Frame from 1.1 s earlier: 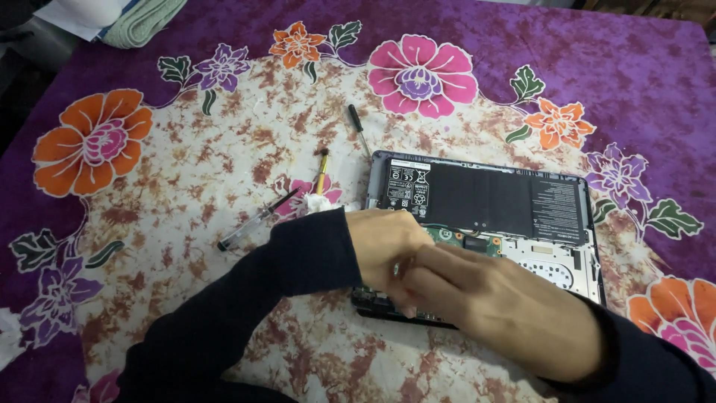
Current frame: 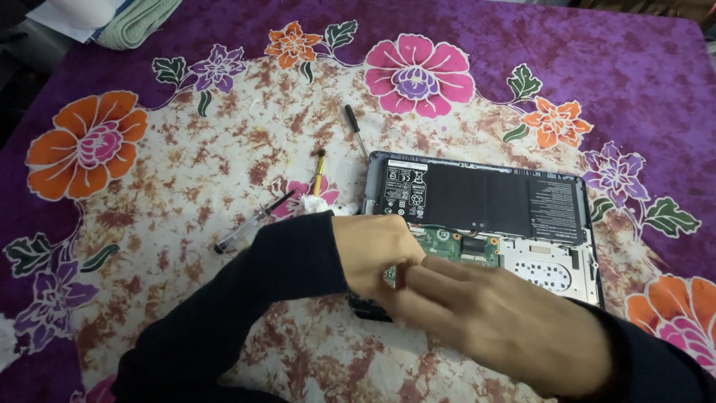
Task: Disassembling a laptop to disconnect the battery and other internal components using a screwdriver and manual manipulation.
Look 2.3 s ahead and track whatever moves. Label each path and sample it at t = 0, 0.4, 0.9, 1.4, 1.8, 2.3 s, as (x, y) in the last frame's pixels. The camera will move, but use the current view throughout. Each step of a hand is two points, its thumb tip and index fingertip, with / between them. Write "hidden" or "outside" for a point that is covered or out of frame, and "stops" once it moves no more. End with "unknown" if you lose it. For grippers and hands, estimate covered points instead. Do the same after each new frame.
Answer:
left hand: (404, 318)/(407, 298) (404, 328)/(399, 285) (408, 319)/(397, 293) (406, 307)/(401, 291) (404, 323)/(411, 293) (407, 325)/(414, 299)
right hand: (407, 320)/(400, 315) (401, 326)/(408, 313) (414, 315)/(385, 301) (408, 316)/(390, 300) (398, 317)/(400, 306) (425, 309)/(387, 299)

